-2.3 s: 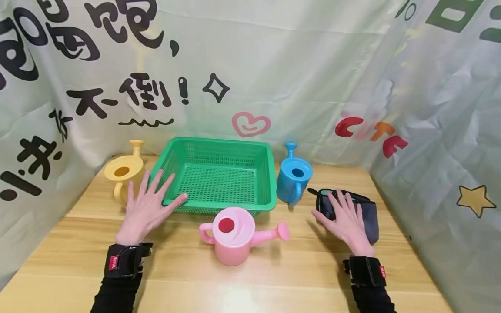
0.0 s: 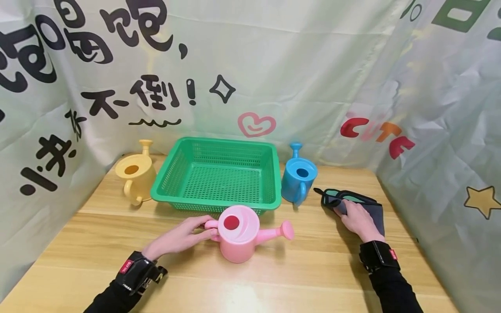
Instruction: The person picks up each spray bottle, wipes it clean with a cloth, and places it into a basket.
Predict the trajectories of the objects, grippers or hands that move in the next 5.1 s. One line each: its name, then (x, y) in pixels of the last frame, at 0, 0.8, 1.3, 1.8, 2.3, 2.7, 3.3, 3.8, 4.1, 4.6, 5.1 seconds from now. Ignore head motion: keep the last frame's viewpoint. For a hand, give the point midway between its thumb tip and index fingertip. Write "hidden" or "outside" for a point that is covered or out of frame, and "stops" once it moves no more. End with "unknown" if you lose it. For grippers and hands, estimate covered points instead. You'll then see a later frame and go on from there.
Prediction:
pink toy watering can: (239, 235) (241, 237) (245, 230) (248, 199) (262, 188) (267, 183) (266, 180) (263, 175) (263, 176) (265, 179) (264, 180)
dark gray folded cloth: (354, 210) (350, 213) (358, 205) (341, 196) (314, 181) (301, 175) (298, 176) (294, 184) (293, 183) (294, 180) (293, 176)
left hand: (221, 233) (225, 235) (220, 230) (223, 209) (243, 200) (254, 201) (259, 203) (259, 204) (259, 207) stops
right hand: (346, 207) (352, 202) (370, 193) unknown

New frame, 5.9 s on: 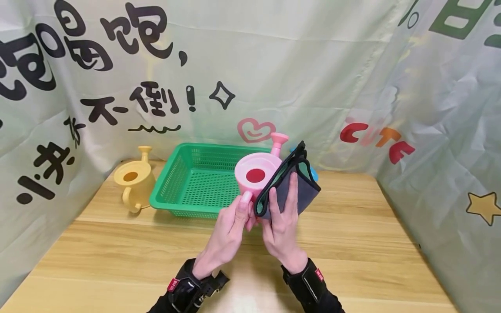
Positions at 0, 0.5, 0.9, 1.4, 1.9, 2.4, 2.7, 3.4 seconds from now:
right hand: (271, 200) (279, 197) (274, 199) (286, 189) (270, 202) (287, 189) (278, 199) (295, 189)

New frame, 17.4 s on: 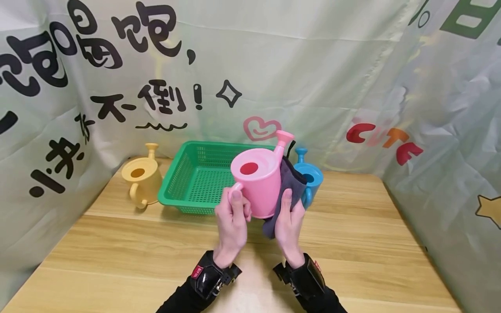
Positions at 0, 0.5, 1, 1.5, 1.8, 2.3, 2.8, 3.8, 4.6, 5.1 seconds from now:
pink toy watering can: (258, 182) (259, 182) (250, 173) (258, 181) (254, 176) (257, 181) (258, 178) (271, 182) stops
dark gray folded cloth: (290, 188) (285, 186) (274, 179) (280, 181) (277, 180) (280, 180) (278, 182) (301, 187) (297, 188) (294, 189)
left hand: (246, 198) (260, 204) (252, 195) (255, 197) (255, 193) (255, 198) (258, 201) (263, 211) stops
right hand: (290, 187) (287, 184) (261, 192) (276, 187) (266, 191) (277, 184) (276, 188) (299, 183) (289, 185) (285, 189)

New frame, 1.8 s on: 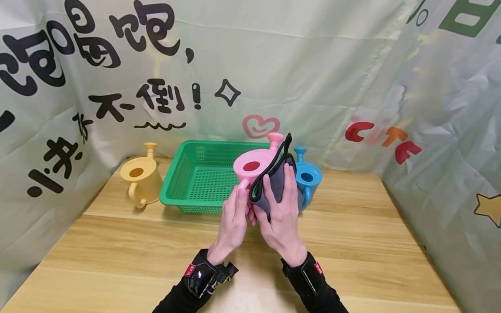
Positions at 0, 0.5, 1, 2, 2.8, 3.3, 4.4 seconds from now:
pink toy watering can: (253, 175) (256, 180) (257, 177) (270, 181) stops
dark gray folded cloth: (276, 179) (279, 179) (277, 181) (300, 186) (296, 187) stops
left hand: (254, 192) (255, 197) (257, 200) (263, 210) stops
right hand: (265, 190) (276, 183) (275, 187) (298, 181) (288, 184) (285, 188) (288, 184)

